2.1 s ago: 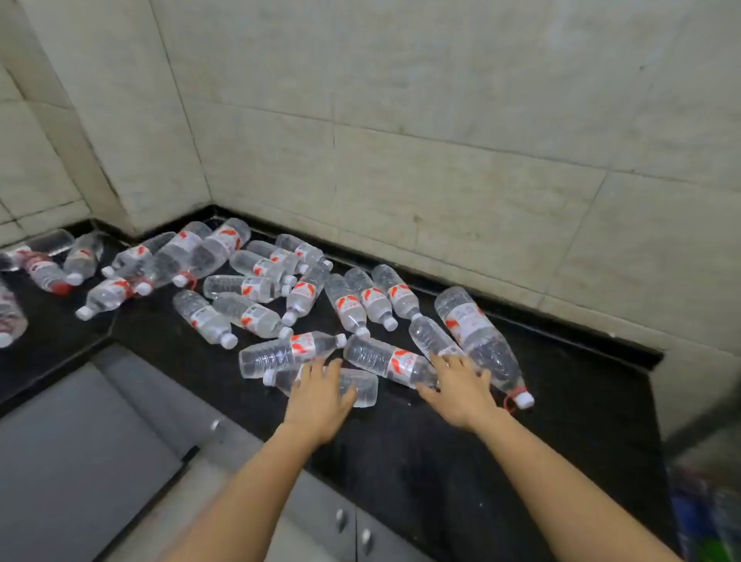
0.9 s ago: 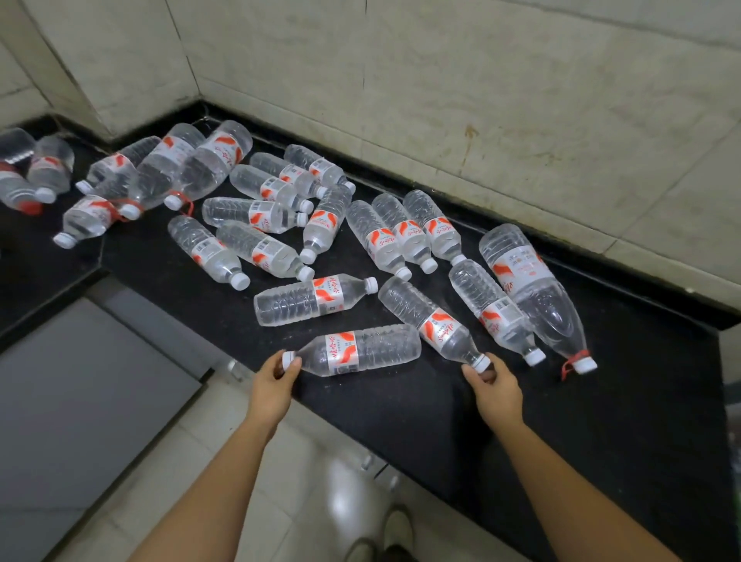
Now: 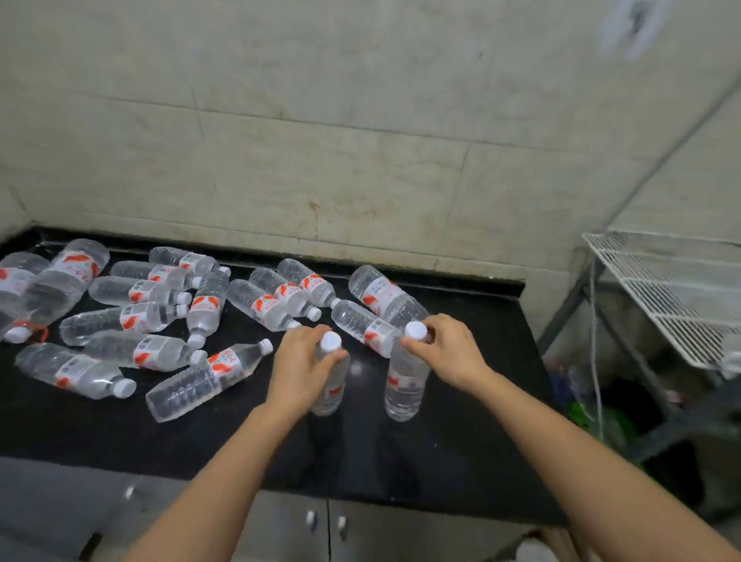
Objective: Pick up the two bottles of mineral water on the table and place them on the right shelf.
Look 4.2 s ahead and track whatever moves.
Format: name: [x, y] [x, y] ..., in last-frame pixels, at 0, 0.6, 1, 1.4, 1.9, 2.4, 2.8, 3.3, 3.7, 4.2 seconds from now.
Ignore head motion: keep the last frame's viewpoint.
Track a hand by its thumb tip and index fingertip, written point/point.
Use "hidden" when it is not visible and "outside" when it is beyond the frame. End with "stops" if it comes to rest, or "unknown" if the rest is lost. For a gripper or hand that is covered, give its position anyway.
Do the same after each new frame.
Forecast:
small water bottle with red and white label: [329, 378] [607, 281] outside outside outside outside outside outside outside outside
small water bottle with red and white label: [406, 375] [725, 290] outside outside outside outside outside outside outside outside
left hand: [344, 349]/[334, 342] [665, 207]/[651, 192] outside outside outside outside outside outside outside [526, 253]/[511, 240]
right hand: [403, 338]/[419, 344] outside outside outside outside outside outside outside outside [551, 248]/[544, 237]

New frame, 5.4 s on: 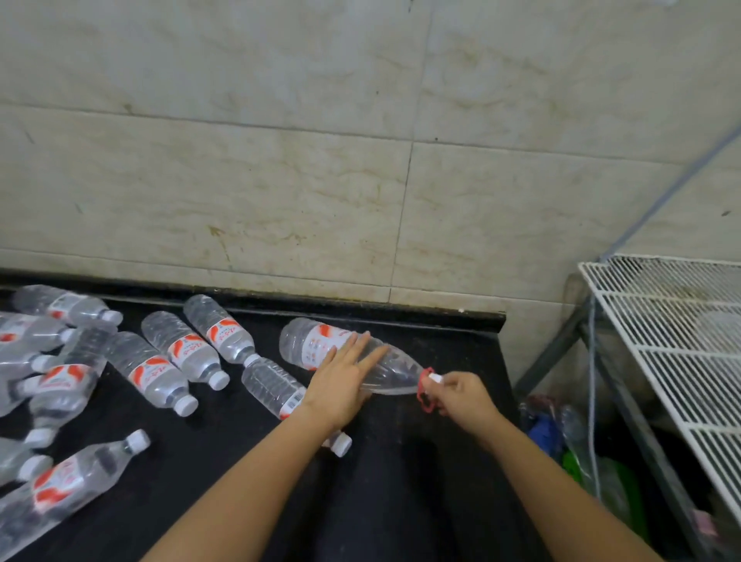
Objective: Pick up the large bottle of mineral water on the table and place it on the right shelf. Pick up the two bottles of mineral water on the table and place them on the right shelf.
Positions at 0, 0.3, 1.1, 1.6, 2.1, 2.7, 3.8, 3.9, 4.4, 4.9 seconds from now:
large water bottle with red handle: [353, 358] [409, 359] [582, 334] outside outside outside outside stops
left hand: [372, 384]/[385, 338] [427, 377]/[407, 319] [565, 358]/[502, 258] outside outside outside [726, 272]/[696, 243] [655, 308]/[625, 280] [334, 503]/[321, 465] [220, 476]/[213, 449]
right hand: [421, 380]/[426, 395] [461, 327]/[478, 347] [588, 203]/[684, 214] outside outside outside outside [685, 274]/[667, 250] [396, 462]/[399, 423] [320, 443]/[334, 425]

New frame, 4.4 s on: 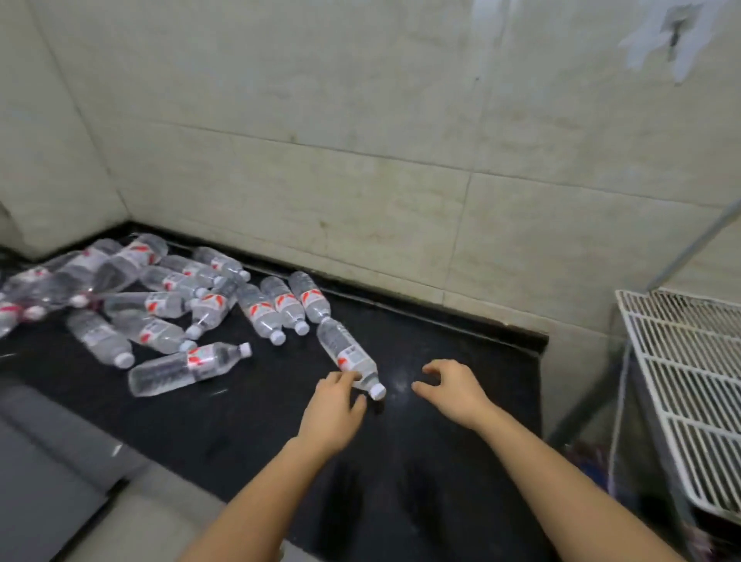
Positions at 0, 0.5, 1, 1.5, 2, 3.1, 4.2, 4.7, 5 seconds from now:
small water bottle with red and white label: [259, 313] [259, 313] [261, 308] [257, 308] [296, 328] outside outside outside outside
small water bottle with red and white label: [350, 357] [350, 357] [352, 354] [350, 353] [345, 333] outside outside stops
left hand: [362, 392]/[360, 371] [294, 374]/[292, 359] [268, 335]/[284, 316] [268, 335]/[277, 323] [301, 298]/[303, 292] outside outside outside outside
right hand: [411, 382]/[422, 366] [363, 376]/[376, 370] [353, 380]/[374, 373] [358, 383]/[370, 384] [352, 321]/[367, 326] outside outside outside outside

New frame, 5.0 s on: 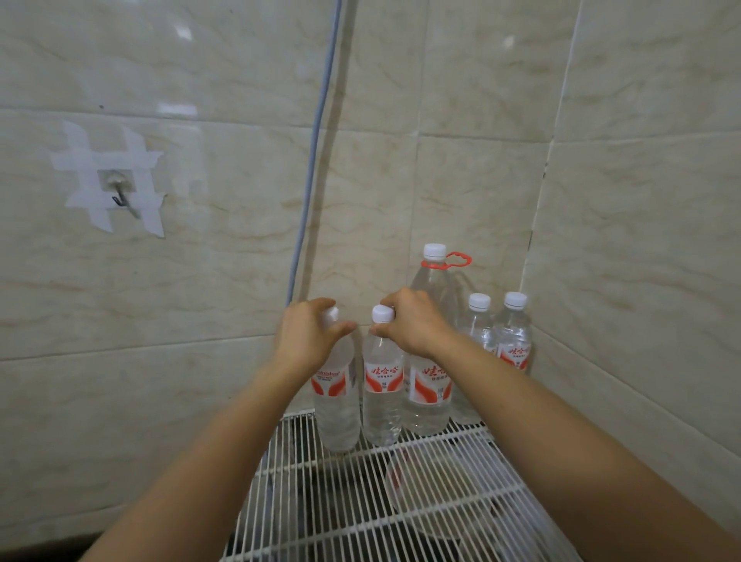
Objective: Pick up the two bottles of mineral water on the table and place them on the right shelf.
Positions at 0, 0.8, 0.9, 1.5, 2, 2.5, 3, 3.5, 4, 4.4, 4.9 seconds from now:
left hand: [355, 318]/[330, 294] [355, 327]/[347, 300] [350, 327]/[338, 301] [350, 324]/[345, 307] [287, 390]/[272, 363] outside unknown
right hand: [370, 328]/[385, 328] [370, 327]/[385, 329] [368, 327]/[381, 328] [371, 328]/[389, 330] [331, 366]/[330, 344] outside unknown

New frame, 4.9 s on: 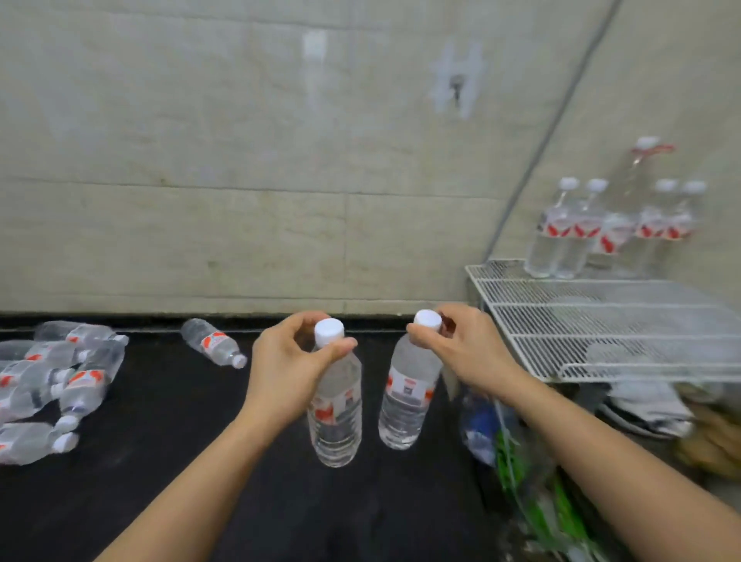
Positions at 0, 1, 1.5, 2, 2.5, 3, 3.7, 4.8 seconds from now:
small water bottle with red and white label: [335, 397] [710, 236] [688, 238] [677, 243] [682, 244] [682, 245] [679, 238] [686, 236]
small water bottle with red and white label: [411, 385] outside [724, 240] [713, 241] [715, 242] [715, 242] [723, 235] [730, 226]
left hand: [352, 340]/[337, 323] [719, 199]/[720, 193] [700, 203]/[693, 200] [684, 203]/[688, 191] [684, 204]/[698, 192] [702, 217]/[695, 188] [698, 203]/[688, 200] [635, 226]/[615, 208]
right hand: [408, 327]/[432, 339] [735, 198]/outside [725, 202]/[737, 206] [714, 204]/[698, 196] [708, 209]/[699, 191] [707, 210]/[698, 192] [706, 202]/[710, 201] [672, 212]/[669, 205]

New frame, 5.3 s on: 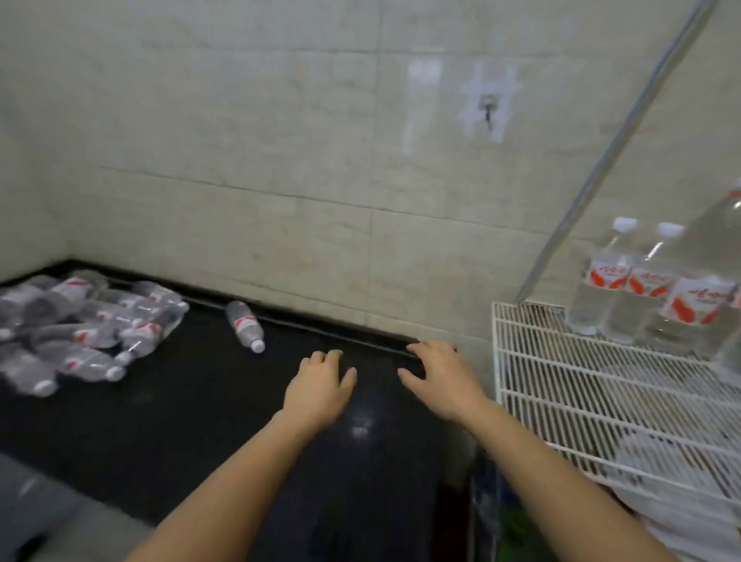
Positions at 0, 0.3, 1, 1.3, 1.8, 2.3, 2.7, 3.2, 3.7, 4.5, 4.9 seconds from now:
small water bottle with red and white label: [150, 333] [150, 333] [150, 333] [150, 333] [184, 330] [179, 323] [182, 328] [189, 326] [258, 384] [547, 337] [646, 333]
small water bottle with red and white label: [244, 326] [244, 326] [244, 326] [244, 326] [246, 323] [241, 323] [239, 339] [225, 321] [276, 408] [707, 399] outside
left hand: [353, 364]/[338, 348] [189, 422]/[179, 406] [125, 366]/[122, 357] [136, 350]/[124, 339] [167, 370]/[178, 353] [176, 347]/[187, 342] [185, 343]/[205, 338] [191, 302]/[192, 292] [264, 361]/[269, 340] [605, 256]/[599, 244] [708, 271]/[705, 264]
right hand: [398, 364]/[406, 339] [253, 404]/[269, 378] [219, 344]/[236, 334] [243, 345]/[267, 329] [248, 346]/[260, 346] [237, 345]/[248, 350] [233, 364]/[244, 368] [232, 317]/[243, 318] [299, 378]/[311, 386] outside outside

